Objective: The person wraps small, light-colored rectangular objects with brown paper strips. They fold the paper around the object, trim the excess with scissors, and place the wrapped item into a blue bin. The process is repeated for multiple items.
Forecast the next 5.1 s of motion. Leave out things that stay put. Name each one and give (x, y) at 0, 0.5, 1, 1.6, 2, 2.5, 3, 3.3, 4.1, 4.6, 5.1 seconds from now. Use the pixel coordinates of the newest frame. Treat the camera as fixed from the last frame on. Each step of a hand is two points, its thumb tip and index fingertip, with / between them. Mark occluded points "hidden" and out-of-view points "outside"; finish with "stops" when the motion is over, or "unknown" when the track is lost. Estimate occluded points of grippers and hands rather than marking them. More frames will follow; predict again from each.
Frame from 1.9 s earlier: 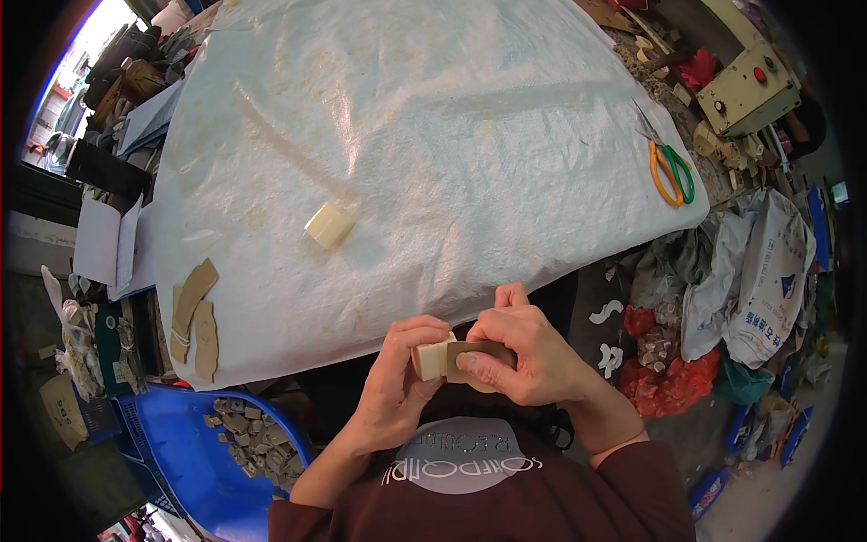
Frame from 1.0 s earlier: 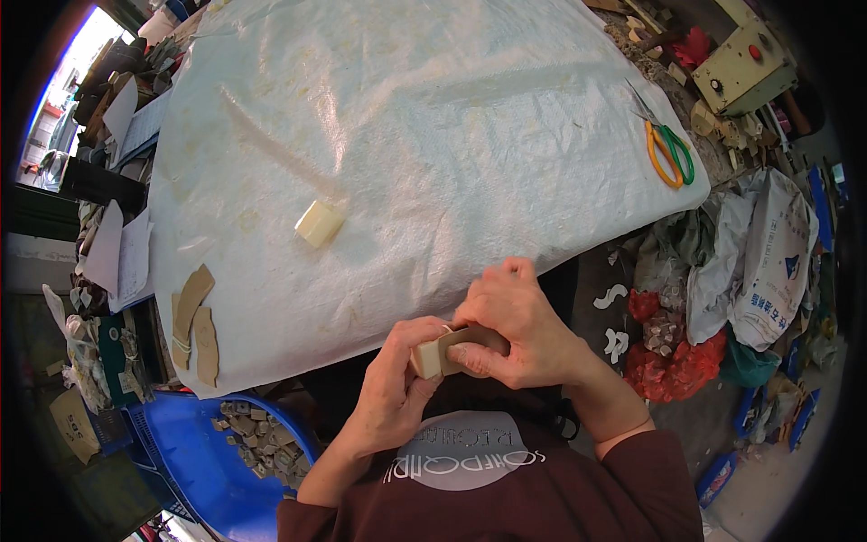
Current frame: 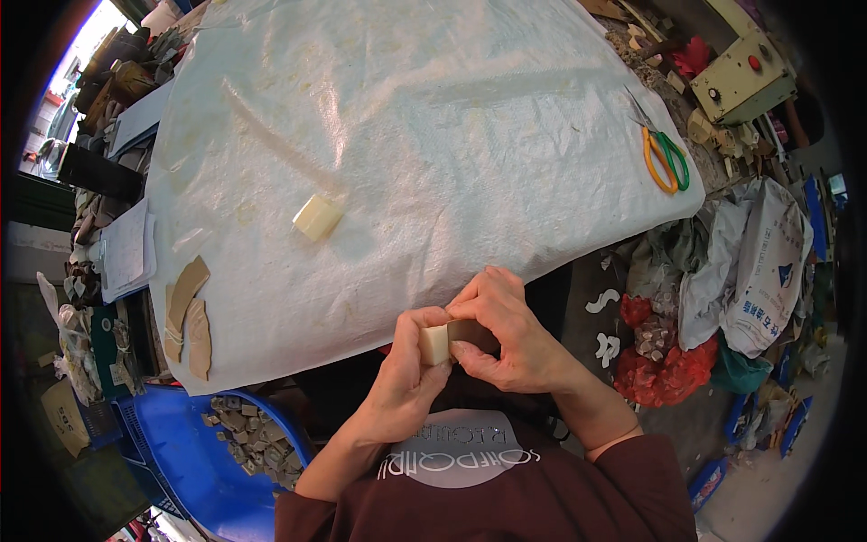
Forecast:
cream hollow rectangular block: (433, 344) (410, 328) (433, 357) (448, 353) (453, 357) (445, 329) (458, 354) (455, 332) (456, 334) (461, 343) (465, 346)
brown paper wrapping strip: (469, 335) (442, 323) (501, 325) (508, 326) (498, 323) (484, 324) (486, 346) (480, 330) (459, 330) (464, 342) (466, 346)
left hand: (441, 363)/(443, 322) (431, 341)/(411, 305) (445, 379)/(430, 334) (468, 374)/(441, 317) (469, 383)/(443, 333) (474, 349)/(439, 301) (473, 381)/(456, 332) (480, 352)/(449, 299) (479, 350)/(457, 314) (486, 360)/(452, 326) (492, 370)/(449, 327)
right hand: (459, 353)/(452, 323) (448, 401)/(464, 359) (481, 355)/(479, 335) (485, 360)/(476, 344) (475, 349)/(483, 338) (475, 328)/(490, 317) (488, 345)/(492, 337) (488, 334)/(496, 322) (470, 363)/(487, 336) (488, 343)/(496, 337) (497, 344)/(465, 286)

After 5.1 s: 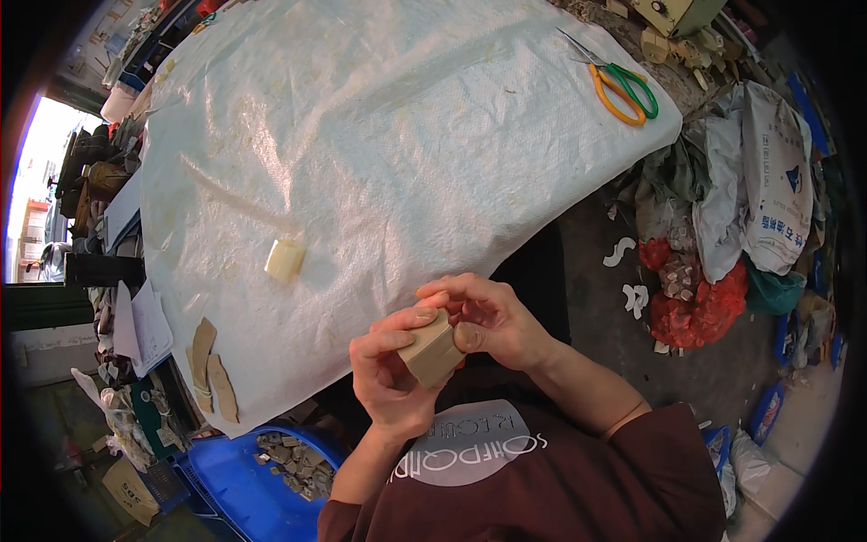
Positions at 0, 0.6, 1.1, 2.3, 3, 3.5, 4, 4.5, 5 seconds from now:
cream hollow rectangular block: (429, 350) (425, 330) (426, 323) (421, 332) (432, 340) (427, 339) (424, 346) (426, 343) (431, 342)
brown paper wrapping strip: (431, 350) (426, 330) (427, 323) (421, 332) (434, 325) stops
left hand: (466, 367)/(405, 336) (448, 326)/(419, 312) (437, 320)/(416, 308) (435, 361)/(415, 301) (434, 377)/(435, 297) (430, 355)/(436, 300) (389, 337)/(435, 297) (395, 327)/(432, 284) (387, 330)/(430, 277)
right hand: (458, 342)/(423, 290) (449, 320)/(425, 301) (440, 330)/(421, 296) (451, 329)/(428, 306) (435, 363)/(413, 323) (448, 340)/(420, 321) (440, 359)/(422, 324) (435, 361)/(425, 316) (440, 368)/(429, 336)

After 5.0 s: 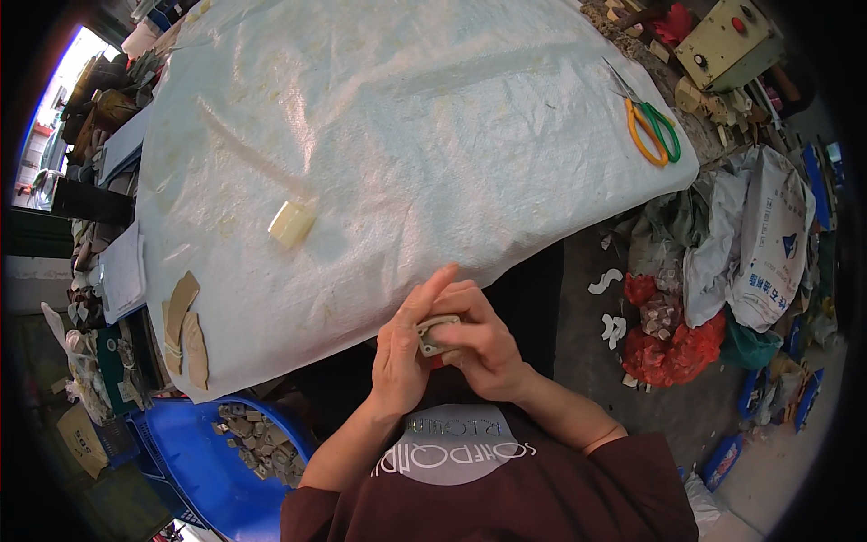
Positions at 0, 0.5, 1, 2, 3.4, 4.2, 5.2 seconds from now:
cream hollow rectangular block: (438, 335) (427, 333) (442, 300) (439, 319) (454, 331) (444, 307) (420, 325)
brown paper wrapping strip: (438, 321) (423, 321) (444, 302) (439, 311) (458, 321) (444, 299) (408, 323)
left hand: (396, 315)/(444, 269) (346, 337)/(416, 255) (442, 327)/(409, 260) (423, 331)/(432, 294) (441, 320)/(467, 292) (399, 295)/(447, 280) (423, 356)/(422, 291)
right hand: (439, 363)/(439, 329) (440, 373)/(452, 292) (451, 323)/(452, 269) (460, 327)/(452, 298) (469, 313)/(430, 307) (438, 341)/(446, 282) (658, 144)/(657, 119)

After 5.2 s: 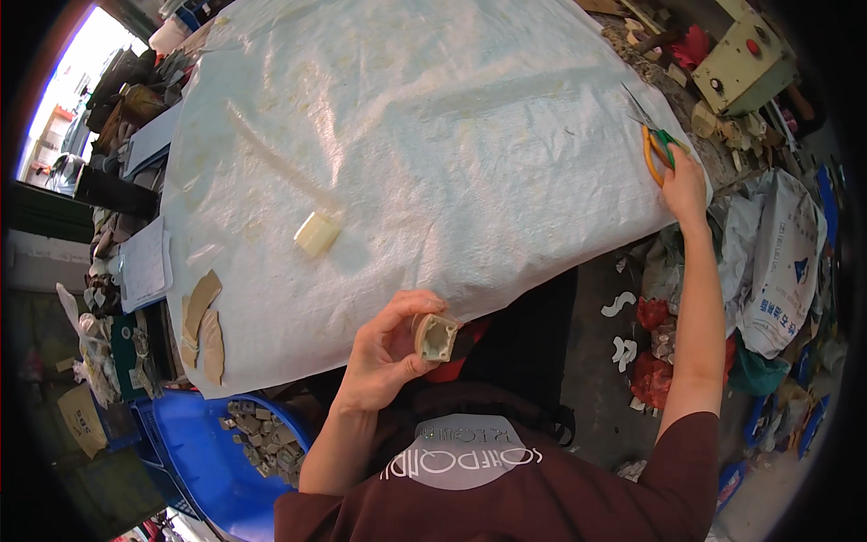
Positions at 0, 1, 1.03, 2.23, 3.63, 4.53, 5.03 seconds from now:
cream hollow rectangular block: (435, 337) (401, 353) (402, 353) (410, 364) (425, 276) stops
brown paper wrapping strip: (424, 335) (388, 349) (389, 349) (403, 356) (417, 284) stops
green and orange scissors: (656, 140) (527, 339) (528, 339) (529, 335) (556, 257) (465, 273) (556, 232)
left hand: (436, 366)/(438, 305) (392, 379)/(415, 321) (393, 379)/(415, 320) (373, 373)/(438, 342) (427, 296)/(407, 267) stops
right hand: (673, 168)/(673, 143) (547, 361)/(528, 303) (547, 360)/(528, 303) (537, 343)/(521, 309) (558, 308)/(533, 198) (489, 307)/(463, 214) (568, 250)/(547, 161)

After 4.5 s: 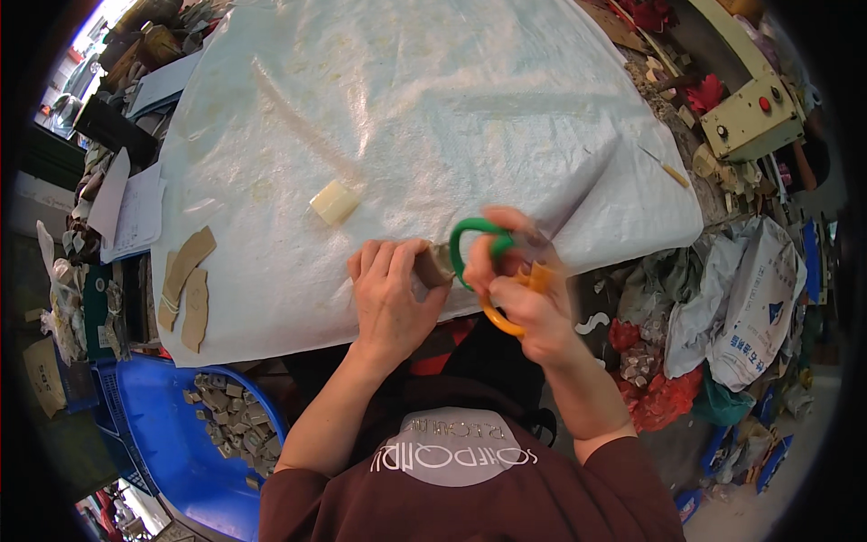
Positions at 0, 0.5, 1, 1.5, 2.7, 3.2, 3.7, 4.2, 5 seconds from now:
green and orange scissors: (522, 251) (588, 231) (551, 242) (530, 237) (527, 233) (522, 207) (542, 239) (544, 227) (572, 200)
right hand: (523, 290)/(508, 201) (594, 249)/(583, 169) (568, 267)/(556, 187) (536, 268)/(526, 187) (526, 258)/(509, 167) (522, 219)/(509, 151) (552, 272)/(538, 167) (557, 250)/(533, 165) (568, 215)/(564, 149)

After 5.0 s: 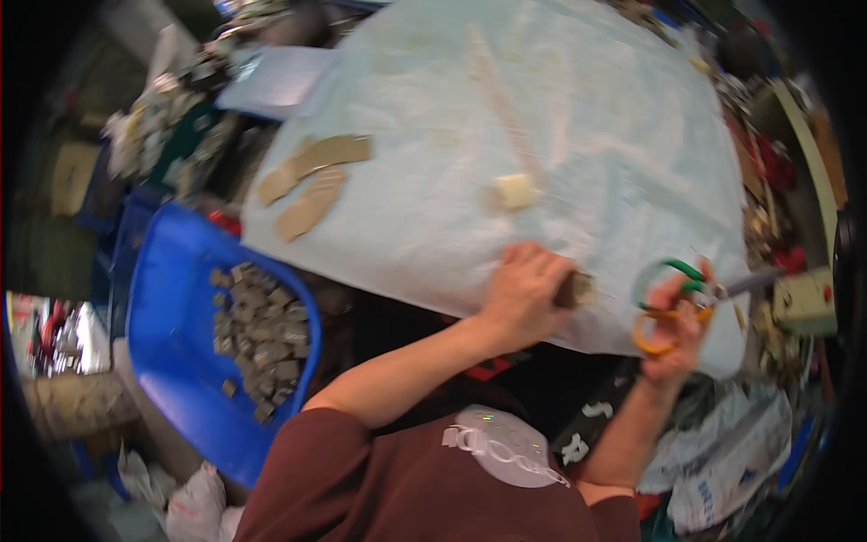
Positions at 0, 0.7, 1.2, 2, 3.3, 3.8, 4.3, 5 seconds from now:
cream hollow rectangular block: (576, 289) (272, 322) hidden hidden hidden hidden hidden hidden
brown paper wrapping strip: (568, 290) (273, 326) hidden hidden hidden hidden hidden hidden
green and orange scissors: (694, 298) (710, 290) (715, 300) (711, 310) stops
left hand: (563, 306)/(572, 271) (285, 330)/(264, 318) (272, 298)/(252, 299) (269, 305)/(260, 310) (248, 286)/(248, 266) (249, 285)/(252, 275) (233, 272)/(230, 260) (317, 207)/(316, 184)
right hand: (684, 307)/(699, 259) (714, 293)/(723, 282) (704, 266)/(710, 249) (668, 235)/(670, 217) (628, 243)/(628, 222) (631, 236)/(631, 214) (553, 227)/(542, 199) (481, 194)/(476, 164)

